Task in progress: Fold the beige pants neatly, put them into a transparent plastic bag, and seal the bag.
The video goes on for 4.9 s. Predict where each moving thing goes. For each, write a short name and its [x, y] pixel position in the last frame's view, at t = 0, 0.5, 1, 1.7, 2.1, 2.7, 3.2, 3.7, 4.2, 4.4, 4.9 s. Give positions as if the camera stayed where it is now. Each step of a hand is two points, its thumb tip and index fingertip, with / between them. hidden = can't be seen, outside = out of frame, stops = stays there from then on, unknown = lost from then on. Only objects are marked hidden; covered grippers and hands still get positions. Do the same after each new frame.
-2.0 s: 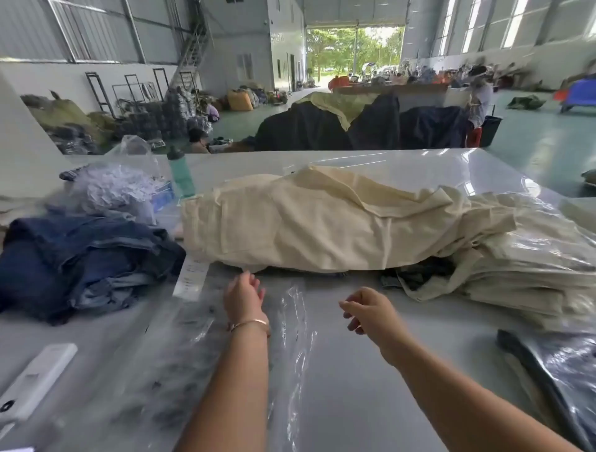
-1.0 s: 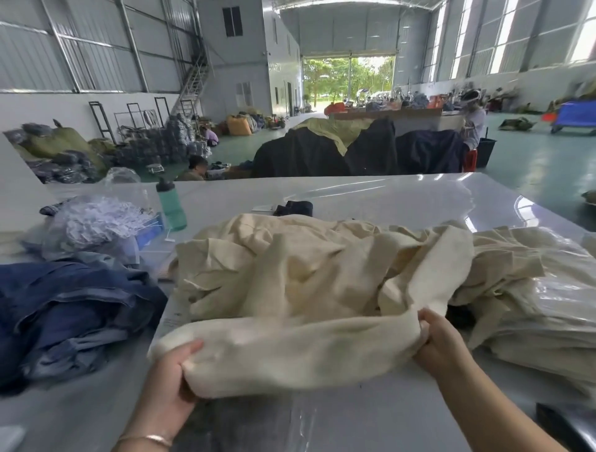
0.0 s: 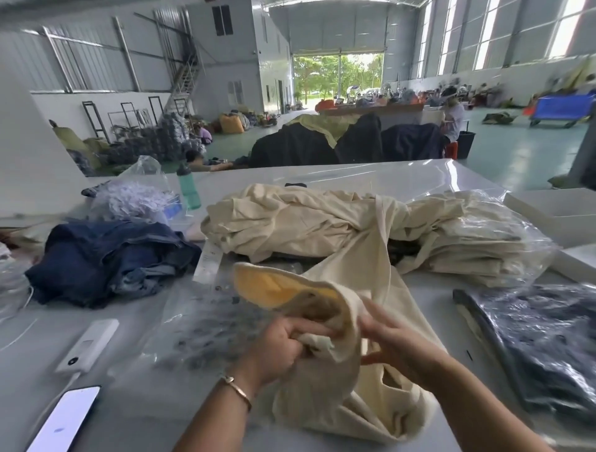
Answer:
beige pants: [345, 359] [369, 370] [378, 348] [357, 265] [373, 332] [378, 300] [372, 343] [363, 345] [363, 333] [354, 338] [342, 327]
left hand: [314, 355]/[334, 334] [340, 365]/[308, 281] [274, 280]/[281, 288] [307, 157]/[338, 172] [314, 247]/[312, 251] [305, 213]/[310, 218] [343, 239]/[335, 235] [319, 231]/[322, 231] [323, 286]/[330, 255] [308, 288]/[314, 265] [311, 264]/[289, 244]
right hand: [345, 323]/[338, 300] [381, 302]/[358, 298] [447, 275]/[449, 282] [392, 234]/[393, 232] [381, 309]/[382, 236] [433, 240]/[417, 257] [361, 243]/[361, 237] [347, 245]/[332, 227] [382, 266]/[393, 217] [363, 321]/[339, 280] [342, 250]/[366, 246]

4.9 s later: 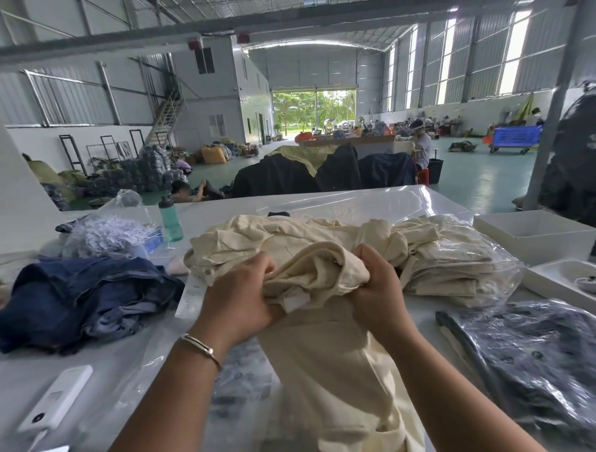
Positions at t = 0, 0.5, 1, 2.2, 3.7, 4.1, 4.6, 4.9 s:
beige pants: [331, 359] [336, 366] [333, 356] [303, 427] [249, 317] [248, 298] [295, 324] [298, 366]
left hand: [297, 297]/[275, 278] [295, 284]/[300, 274] [309, 281]/[302, 273] [181, 314]/[188, 326] unknown
right hand: [327, 282]/[348, 277] [331, 301]/[300, 284] [350, 297]/[348, 278] [263, 414]/[276, 352] [297, 344]/[299, 335] [349, 305]/[347, 303] [365, 217]/[383, 230] [337, 322]/[345, 308]

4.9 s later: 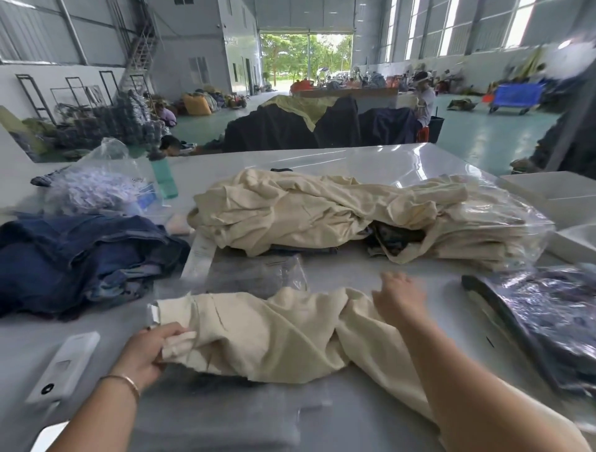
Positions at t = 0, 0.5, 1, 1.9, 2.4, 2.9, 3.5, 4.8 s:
beige pants: [335, 336] [324, 327] [311, 346] [315, 337] [295, 348] [325, 342] [323, 335] [383, 316]
left hand: [184, 331]/[188, 332] [146, 323]/[159, 332] [164, 357]/[163, 356] [143, 379]/[137, 357] [112, 412]/[127, 378] [311, 359]/[307, 348] [302, 359]/[306, 355] [403, 331]/[385, 330]
right hand: [374, 289]/[381, 273] [424, 303]/[423, 306] [333, 359]/[316, 306] [253, 347]/[252, 345] [322, 373]/[306, 353] [418, 349]/[438, 321] [432, 283]/[427, 272] [504, 315]/[490, 296]

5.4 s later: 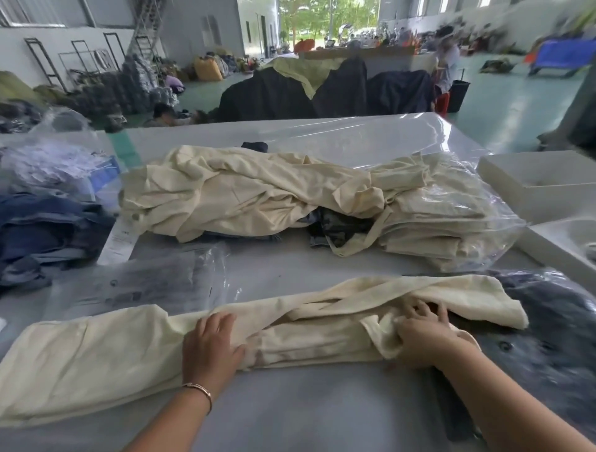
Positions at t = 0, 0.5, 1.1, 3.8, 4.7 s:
beige pants: [261, 334] [269, 330] [243, 333] [210, 346] [175, 351]
left hand: [241, 361]/[234, 331] [247, 315]/[234, 315] [179, 338]/[183, 326] outside outside
right hand: [383, 353]/[394, 322] [407, 295]/[401, 264] [387, 271]/[395, 240] [369, 314]/[375, 269] [118, 349]/[95, 320]

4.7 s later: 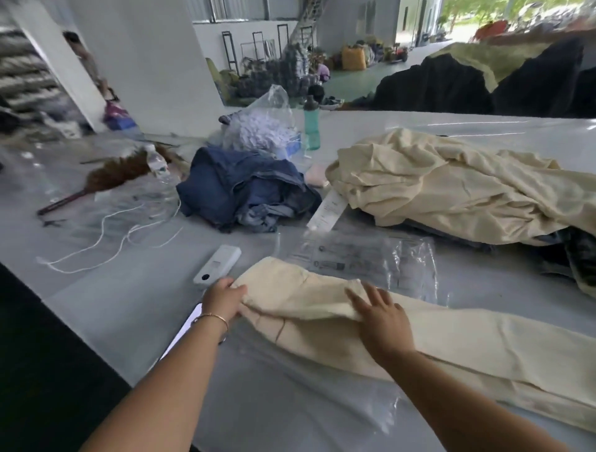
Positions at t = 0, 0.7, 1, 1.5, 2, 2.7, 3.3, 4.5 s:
beige pants: [424, 340] [434, 347] [445, 351] [444, 343] [470, 352] [524, 380] [566, 387] outside
left hand: [249, 286]/[243, 292] [257, 288]/[248, 293] [308, 320]/[302, 326] [324, 310]/[329, 316] [394, 315]/[401, 323] outside outside outside
right hand: [362, 315]/[345, 280] [345, 382]/[336, 339] [360, 348]/[352, 338] [465, 360]/[460, 327] [557, 397]/[534, 377] outside outside outside

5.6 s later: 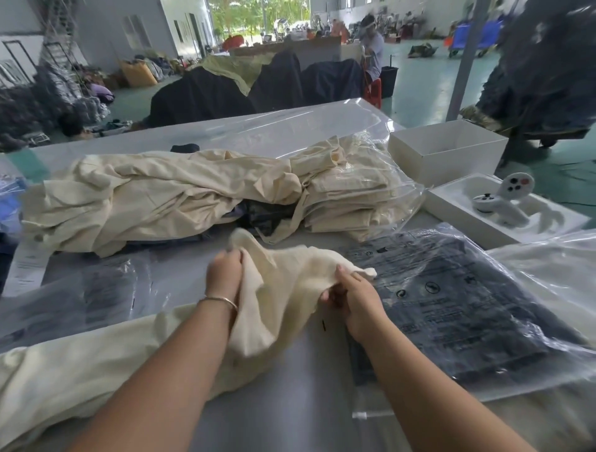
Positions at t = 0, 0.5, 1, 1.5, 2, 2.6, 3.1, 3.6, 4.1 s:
beige pants: [158, 354] [191, 351] [181, 345] [189, 348] [185, 350] [197, 347] [178, 356] [156, 386] [151, 382]
left hand: [230, 252]/[239, 258] [363, 354]/[348, 280] [330, 281]/[335, 274] [373, 282]/[360, 283] [350, 297]/[361, 267] [268, 325]/[279, 304] [170, 383]/[178, 382] outside/[154, 434] outside/[126, 435]
right hand: [332, 268]/[324, 277] [349, 302]/[344, 280] [368, 277]/[356, 269] [380, 262]/[345, 262] [371, 268]/[348, 271] [429, 248]/[384, 248] [398, 250]/[383, 253] [399, 293]/[393, 294] [395, 303]/[395, 300]

